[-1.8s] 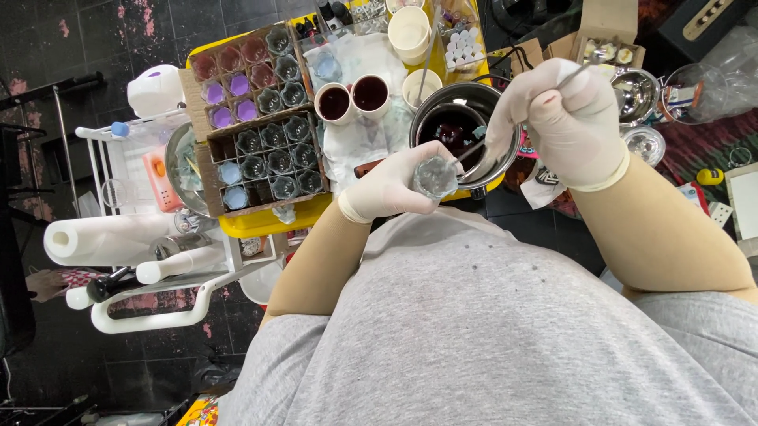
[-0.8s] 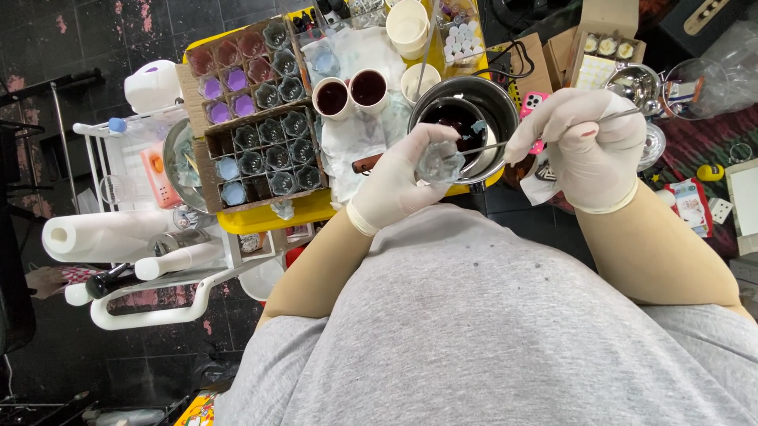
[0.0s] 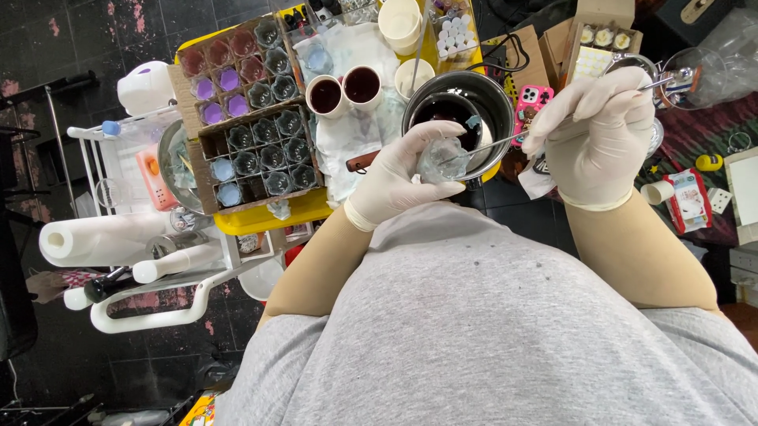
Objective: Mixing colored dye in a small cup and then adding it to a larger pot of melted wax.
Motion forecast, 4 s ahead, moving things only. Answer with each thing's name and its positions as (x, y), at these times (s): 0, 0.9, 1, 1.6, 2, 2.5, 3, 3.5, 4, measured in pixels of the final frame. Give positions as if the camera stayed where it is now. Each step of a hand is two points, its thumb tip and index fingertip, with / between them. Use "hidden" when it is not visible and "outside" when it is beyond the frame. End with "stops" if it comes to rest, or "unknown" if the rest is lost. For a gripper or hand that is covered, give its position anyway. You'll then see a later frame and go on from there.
long metal stirring spoon: (557, 121) (548, 140) (548, 145) (547, 148) (548, 157) (551, 144) (548, 159) (506, 184) (490, 188)
small clear faceted glass: (443, 161) (442, 154) (441, 154) (436, 152) (436, 150) (435, 148) (429, 148) (430, 150) (423, 155)
left hand: (456, 194)/(461, 133) (457, 179)/(461, 118) (457, 178)/(460, 118) (450, 168)/(453, 112) (451, 162)/(452, 113) (451, 161)/(450, 115) (447, 151)/(438, 125) (450, 149)/(437, 126) (453, 161)/(431, 135)
right hand: (638, 93)/(587, 110) (582, 154)/(552, 142) (579, 161)/(550, 150) (581, 165)/(552, 150) (592, 175)/(558, 161) (602, 155)/(563, 144) (598, 180)/(554, 165) (514, 209)/(507, 193) (489, 217)/(484, 195)

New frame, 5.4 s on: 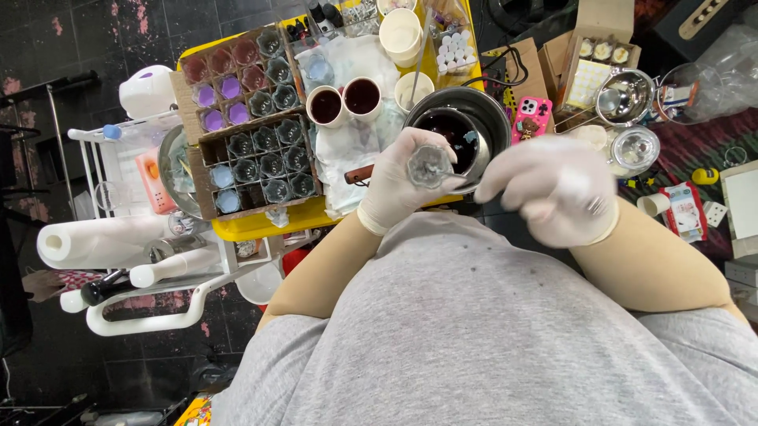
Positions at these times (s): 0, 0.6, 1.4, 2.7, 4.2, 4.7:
long metal stirring spoon: (509, 187) (486, 116) (570, 95) (568, 103) (558, 90) (579, 84)
small clear faceted glass: (429, 167) (442, 188) (380, 153) (379, 170) stops
left hand: (460, 184)/(441, 147) (445, 223)/(464, 174) (404, 175)/(392, 135) (398, 190)/(391, 166) stops
right hand: (523, 207)/(513, 198) (496, 110)/(486, 131) (650, 68)/(603, 91) (607, 73)/(586, 93) (581, 60)/(568, 71) (615, 53)/(598, 63)

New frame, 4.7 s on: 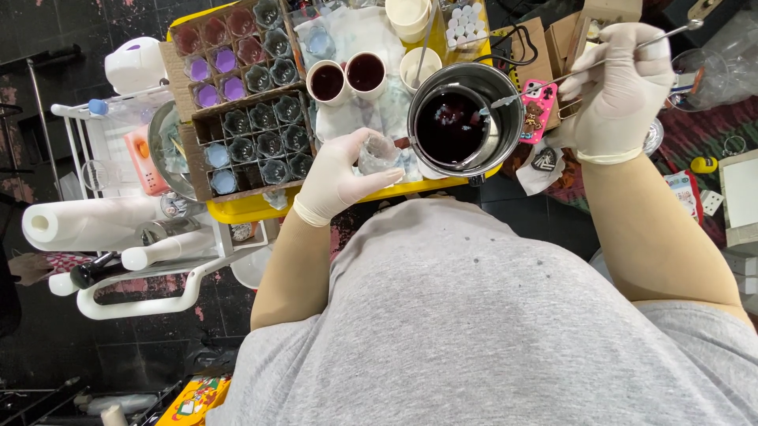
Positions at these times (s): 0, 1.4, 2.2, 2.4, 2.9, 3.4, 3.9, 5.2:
long metal stirring spoon: (586, 67) (578, 90) (566, 104) (555, 116) (554, 106) (577, 110) (555, 116) (518, 117)
right hand: (626, 34)/(607, 46) (622, 58)/(608, 68) (587, 86)/(579, 93) (567, 101)/(558, 105) (587, 85)/(570, 90) (615, 89)/(603, 95) (580, 90)/(571, 90) (519, 113)/(512, 106)

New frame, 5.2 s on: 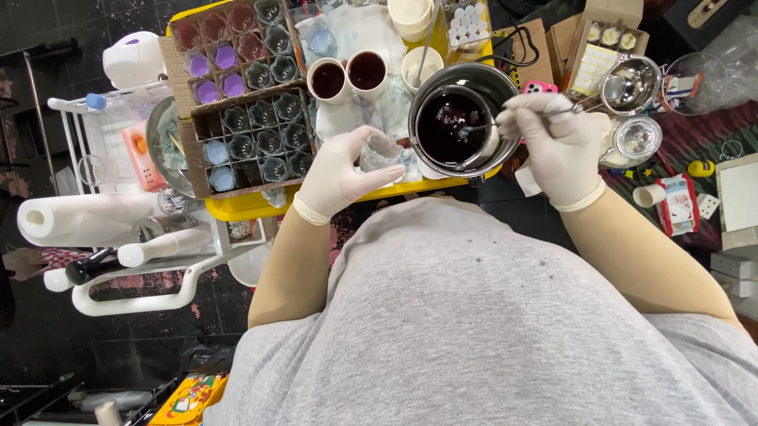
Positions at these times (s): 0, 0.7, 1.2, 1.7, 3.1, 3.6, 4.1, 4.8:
long metal stirring spoon: (521, 118) (534, 123) (558, 108) (575, 101) (593, 97) (509, 175) (499, 172) (487, 150)
small clear faceted glass: (379, 153) (379, 151) (379, 154) (378, 156) (389, 155) (417, 133) (413, 127) (403, 110)
left hand: (400, 172)/(389, 150) (399, 170)/(387, 149) (400, 174)/(389, 151) (399, 176)/(388, 153) (405, 180)/(396, 135) (431, 137)/(417, 105) (430, 130)/(407, 98) (427, 130)/(415, 90)
right hand: (521, 114)/(514, 108) (520, 120)/(514, 112) (568, 87)/(571, 85) (590, 83)/(593, 76) (633, 75)/(638, 69) (520, 174)/(510, 187) (516, 181)/(514, 189) (501, 155)/(492, 159)

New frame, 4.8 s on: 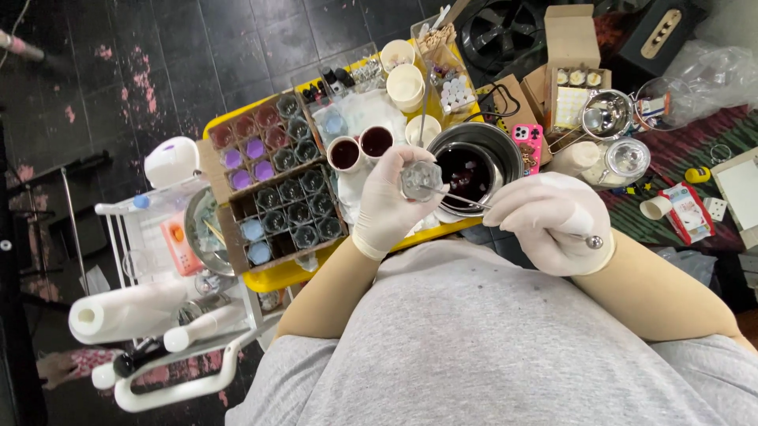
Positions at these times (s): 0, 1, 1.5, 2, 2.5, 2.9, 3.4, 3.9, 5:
long metal stirring spoon: (503, 213) (530, 163) (524, 182) (448, 245) (441, 255) (451, 248) (485, 213) (472, 220) (535, 157)
small clear faceted glass: (420, 180) (431, 191) (429, 195) (418, 187) (403, 189) (399, 195) (396, 194) (395, 201) (301, 234)
left hand: (445, 194)/(429, 163) (430, 217)/(447, 185) (443, 219)/(445, 184) (437, 181)/(418, 158) (429, 179)/(400, 167) (427, 189)/(400, 173) (423, 195)/(402, 171) (422, 197)/(399, 178) (331, 233)/(299, 225)
right hand: (516, 216)/(509, 221) (538, 147)/(539, 152) (527, 174)/(531, 180) (457, 291)/(455, 273) (455, 302)/(453, 284) (472, 292)/(459, 273) (493, 206)/(484, 221) (485, 218)/(479, 231) (568, 145)/(565, 149)

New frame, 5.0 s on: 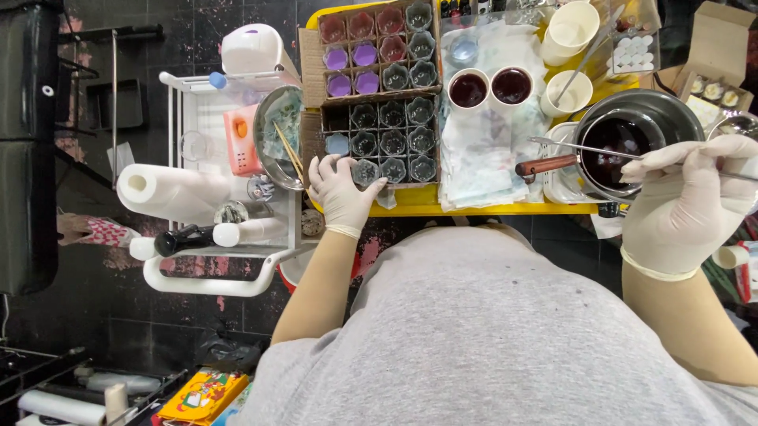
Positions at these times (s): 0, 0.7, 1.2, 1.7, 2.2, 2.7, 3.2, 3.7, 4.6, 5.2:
long metal stirring spoon: (651, 160) (657, 161) (664, 166) (680, 168) (721, 190) (731, 191) (742, 193) (727, 188) (688, 182) (692, 184)
small clear faceted glass: (365, 173) (377, 162) stops
small faceted glass with blue wax: (336, 144) (338, 139) (335, 140) (328, 130) (498, 158) (484, 144) (492, 134) (563, 127) (582, 133) (584, 137)
left hand: (384, 182)/(355, 165) (348, 147)/(320, 130) (347, 148)/(313, 129) (341, 135)/(304, 112) (483, 164)/(482, 139) (469, 137)/(466, 133) (475, 137)/(473, 118) (520, 157)/(526, 109) (548, 159)/(542, 126) (549, 163)/(547, 128)
right hand: (699, 157)/(696, 160) (701, 163)/(694, 167) (706, 169)/(702, 170) (722, 167)/(717, 172) outside outside outside outside (734, 196)/(719, 193) (750, 192)/(740, 191)

